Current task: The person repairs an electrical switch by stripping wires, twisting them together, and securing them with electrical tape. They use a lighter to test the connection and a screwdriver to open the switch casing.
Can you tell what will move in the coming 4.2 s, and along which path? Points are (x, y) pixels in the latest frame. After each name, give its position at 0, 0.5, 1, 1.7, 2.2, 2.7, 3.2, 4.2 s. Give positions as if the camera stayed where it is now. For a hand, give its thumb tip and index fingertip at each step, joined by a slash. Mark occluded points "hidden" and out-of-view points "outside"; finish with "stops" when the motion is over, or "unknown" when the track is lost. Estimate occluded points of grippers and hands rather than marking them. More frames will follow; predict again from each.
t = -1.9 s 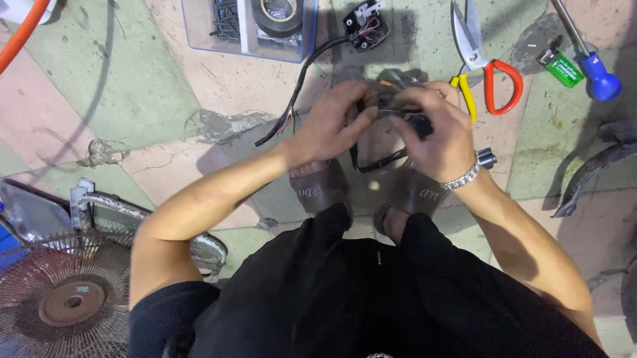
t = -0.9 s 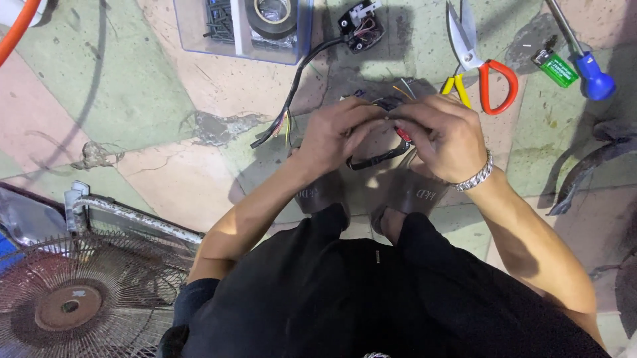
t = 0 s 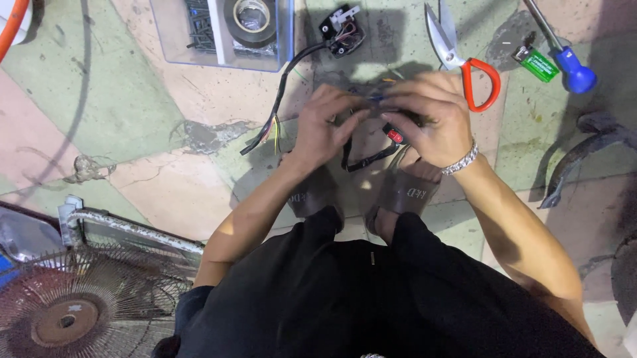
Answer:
black handlebar switch with red button, wire harness and orange connector: (393, 132) (403, 127) (391, 132) (391, 132) (374, 156) (375, 157) (374, 158) (404, 127)
green lighter: (536, 64) (545, 62) (408, 109) (404, 101) (398, 104) (400, 103) (398, 108) (479, 85)
left hand: (366, 111)/(365, 104) (367, 102)/(366, 90) (367, 98)/(368, 92) (370, 104)/(367, 93) (374, 100)/(370, 92) (372, 98)/(369, 92) (372, 103)/(367, 92) (365, 51)/(335, 11)
right hand: (391, 106)/(392, 99) (526, 67)/(534, 50) (384, 103)/(404, 118) (388, 97)/(399, 106) (380, 100)/(397, 114) (379, 97)/(395, 108) (379, 102)/(394, 109) (468, 86)/(487, 71)

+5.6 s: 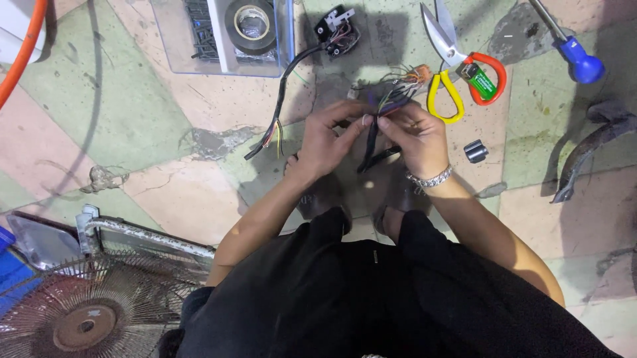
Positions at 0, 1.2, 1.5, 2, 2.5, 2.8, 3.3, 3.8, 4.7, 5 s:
black handlebar switch with red button, wire harness and orange connector: (374, 129) (396, 122) (405, 141) (413, 139) (392, 138) (386, 136) (389, 144) (397, 139) stops
left hand: (371, 116)/(372, 107) (335, 91)/(334, 83) (330, 79)/(330, 75) (328, 80)/(329, 78) (338, 89)/(336, 81) (356, 96)/(359, 88) (369, 107)/(373, 101) (353, 92)/(350, 85) (362, 92)/(363, 82) (364, 92)/(363, 83)
right hand: (381, 124)/(388, 112) (403, 142)/(404, 99) (410, 130)/(417, 134) (413, 118)/(413, 132) (403, 133)/(416, 133) (376, 114)/(382, 108) (380, 110)/(386, 105) (423, 107)/(438, 98) (467, 102)/(482, 54) (445, 97)/(459, 68)

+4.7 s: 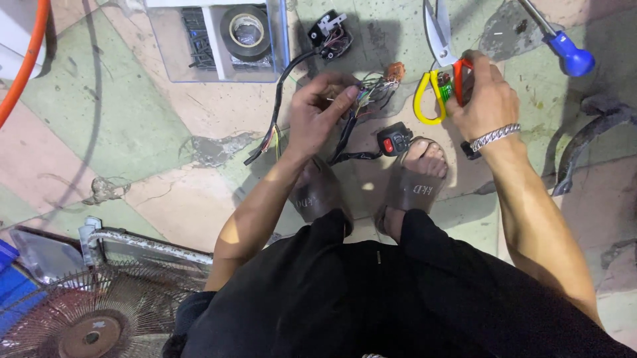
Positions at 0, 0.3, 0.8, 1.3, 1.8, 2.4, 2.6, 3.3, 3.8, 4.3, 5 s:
black handlebar switch with red button, wire harness and orange connector: (392, 140) (392, 141) (391, 142) (389, 142) (382, 145) (382, 146) (383, 146) (385, 145) (362, 131) (394, 140) (384, 126)
scissors with one yellow and one red handle: (445, 62) (445, 62) (447, 58) (415, 120) (400, 121) (400, 122) (400, 121) (399, 120) (394, 124) (453, 105) (436, 95)
left hand: (354, 93)/(354, 84) (356, 94)/(354, 85) (354, 95)/(347, 90) (368, 100)/(363, 93) (374, 105)/(366, 109) (371, 107)/(363, 112) (372, 105)/(365, 111) (370, 104)/(367, 112) (364, 103)/(367, 103) (362, 99)/(361, 87) (366, 65)/(349, 44)
right hand: (460, 100)/(471, 52) (437, 96)/(450, 67) (444, 96)/(467, 49) (399, 137)/(419, 109) (384, 139)/(402, 113) (385, 136)/(404, 112) (384, 137)/(402, 112) (385, 132)/(405, 109) (380, 140)/(389, 123) (425, 123)/(442, 107) (418, 112)/(438, 86)

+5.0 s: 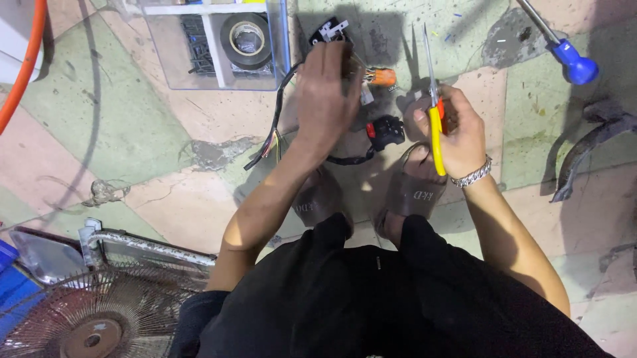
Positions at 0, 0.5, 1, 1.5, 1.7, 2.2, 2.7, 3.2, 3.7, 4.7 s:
black handlebar switch with red button, wire harness and orange connector: (383, 131) (383, 132) (382, 129) (381, 133) (380, 134) (381, 132) (380, 133) (381, 136) (384, 139) (366, 142)
scissors with one yellow and one red handle: (435, 99) (429, 99) (423, 115) (414, 114) (413, 115) (414, 114) (413, 114) (417, 127) (438, 86) (438, 86)
left hand: (366, 70)/(349, 49) (354, 52)/(344, 40) (394, 83)/(380, 62) (383, 101)/(383, 98) (384, 103)/(382, 102) (390, 101)/(387, 99) (384, 100)/(387, 101) (386, 103)/(389, 101) (387, 113)/(385, 100) (345, 130)/(352, 117)
right hand: (417, 117)/(437, 90) (412, 119)/(429, 90) (410, 135)/(427, 104) (404, 134)/(419, 105) (400, 132)/(417, 109) (404, 127)/(419, 107) (410, 129)/(419, 105) (406, 143)/(407, 123) (421, 126)/(433, 87) (361, 122)/(363, 122)

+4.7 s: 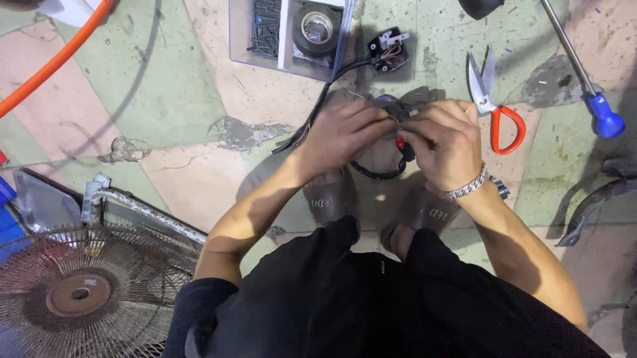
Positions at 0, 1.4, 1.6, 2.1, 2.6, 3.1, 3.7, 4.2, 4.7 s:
left hand: (386, 129)/(395, 118) (303, 64)/(299, 56) (372, 95)/(368, 82) (385, 99)/(381, 89) (397, 112)/(385, 98) (417, 133)/(408, 99) (409, 125)/(404, 113) (380, 109)/(378, 97) (406, 132)/(407, 123)
right hand: (399, 126)/(402, 126) (420, 131)/(421, 123) (413, 132)/(418, 127) (412, 131)/(415, 130) (415, 132)/(416, 130) (436, 129)/(430, 96) (413, 131)/(415, 117) (427, 122)/(424, 121) (425, 138)/(423, 134)

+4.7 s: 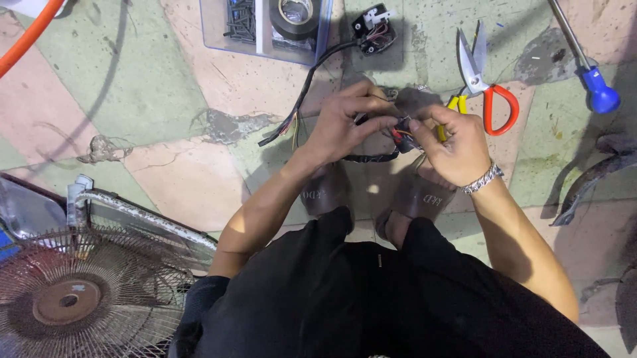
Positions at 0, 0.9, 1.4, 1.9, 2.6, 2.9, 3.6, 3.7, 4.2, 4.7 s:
black handlebar switch with red button, wire harness and orange connector: (400, 136) (398, 139) (400, 148) (393, 150) (400, 130) (388, 139) (388, 144) (388, 145) (400, 147) (409, 136)
left hand: (396, 121)/(396, 112) (398, 128)/(393, 117) (396, 138)/(403, 130) (393, 145)/(401, 112) (400, 137)/(402, 131) (396, 141)/(385, 111) (384, 139)/(388, 118) (383, 139)/(387, 112) (402, 134)/(393, 124) (396, 121)/(397, 116)
right hand: (417, 126)/(414, 122) (402, 130)/(405, 122) (411, 134)/(410, 136) (402, 140)/(403, 130) (406, 139)/(403, 131) (401, 133)/(398, 130) (396, 141)/(398, 129) (394, 140)/(395, 129) (394, 133)/(393, 138) (390, 132)/(395, 134)

